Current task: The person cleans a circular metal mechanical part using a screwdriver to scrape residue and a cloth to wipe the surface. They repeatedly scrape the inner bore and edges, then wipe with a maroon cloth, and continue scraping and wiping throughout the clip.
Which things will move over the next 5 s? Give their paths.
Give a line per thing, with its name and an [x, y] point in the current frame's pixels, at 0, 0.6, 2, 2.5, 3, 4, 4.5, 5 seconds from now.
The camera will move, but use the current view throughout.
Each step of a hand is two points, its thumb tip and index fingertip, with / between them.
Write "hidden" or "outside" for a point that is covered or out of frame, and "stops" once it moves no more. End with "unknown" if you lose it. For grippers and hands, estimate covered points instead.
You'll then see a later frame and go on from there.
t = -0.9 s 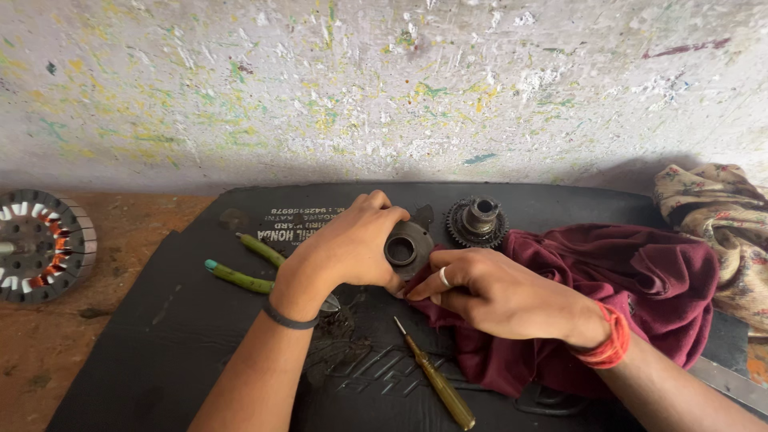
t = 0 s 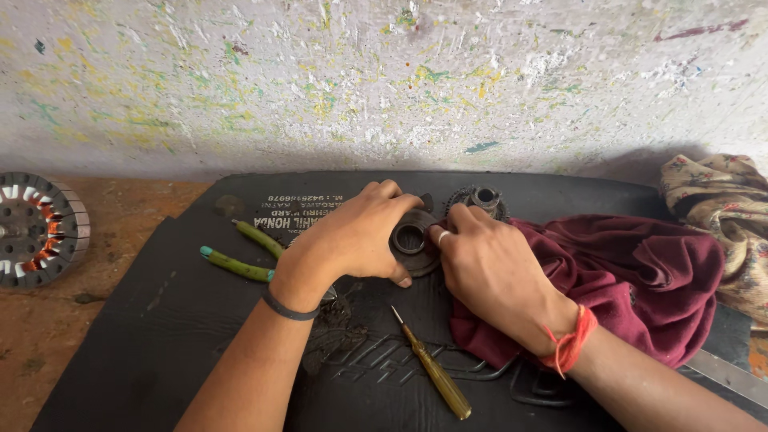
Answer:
maroon cloth: [606, 286] [613, 292] [593, 283] [602, 289] [596, 292] [591, 295] [599, 288] [598, 290]
left hand: [401, 285]/[414, 200] [370, 247]/[409, 198] [402, 291]/[412, 191] [374, 247]/[406, 197] [368, 235]/[403, 201] [367, 244]/[398, 206] [372, 249]/[400, 206] [396, 193]/[398, 194]
right hand: [443, 247]/[437, 235] [436, 302]/[439, 288] [438, 259]/[444, 259] [427, 299]/[431, 293] [397, 294]/[391, 272] [435, 282]/[427, 260] [437, 248]/[428, 231] [437, 262]/[426, 247]

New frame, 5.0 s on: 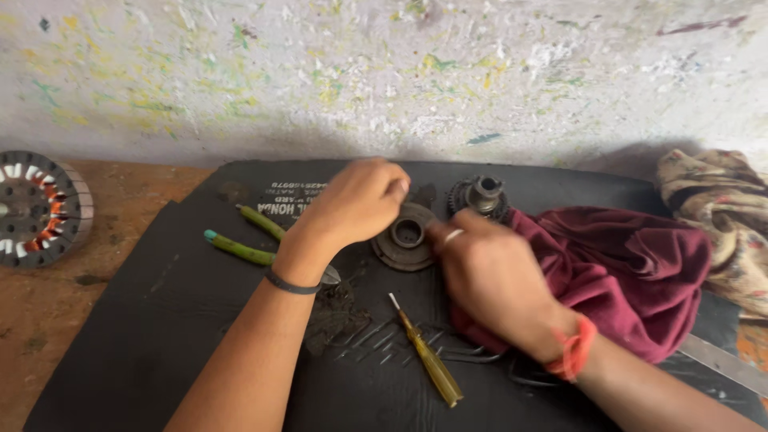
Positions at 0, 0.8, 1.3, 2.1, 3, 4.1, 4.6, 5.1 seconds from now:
maroon cloth: [600, 278] [634, 302] [634, 302] [634, 302] [627, 317] [601, 310] [608, 303] [609, 300]
yellow-handled screwdriver: [427, 354] [424, 359] [463, 250] [440, 264] hidden hidden [540, 265] [540, 265]
left hand: [402, 183]/[403, 184] [403, 189]/[423, 156] [404, 284]/[420, 197] [404, 286]/[422, 206] [544, 320]/[530, 278] [391, 176]/[397, 135] [398, 203]/[408, 193] [388, 277]/[415, 204]
right hand: [441, 250]/[430, 236] [406, 357]/[422, 327] [457, 264]/[460, 243] [433, 270]/[436, 267] [579, 295]/[561, 288] [493, 336]/[496, 271] [417, 249]/[425, 237] [414, 263]/[403, 241]

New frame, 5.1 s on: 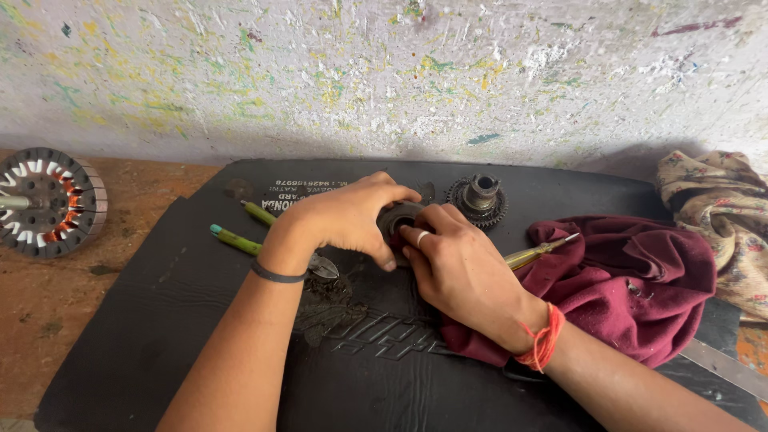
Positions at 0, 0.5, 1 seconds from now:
right hand: [411, 253]/[401, 231] [424, 251]/[404, 233] [430, 234]/[428, 226]

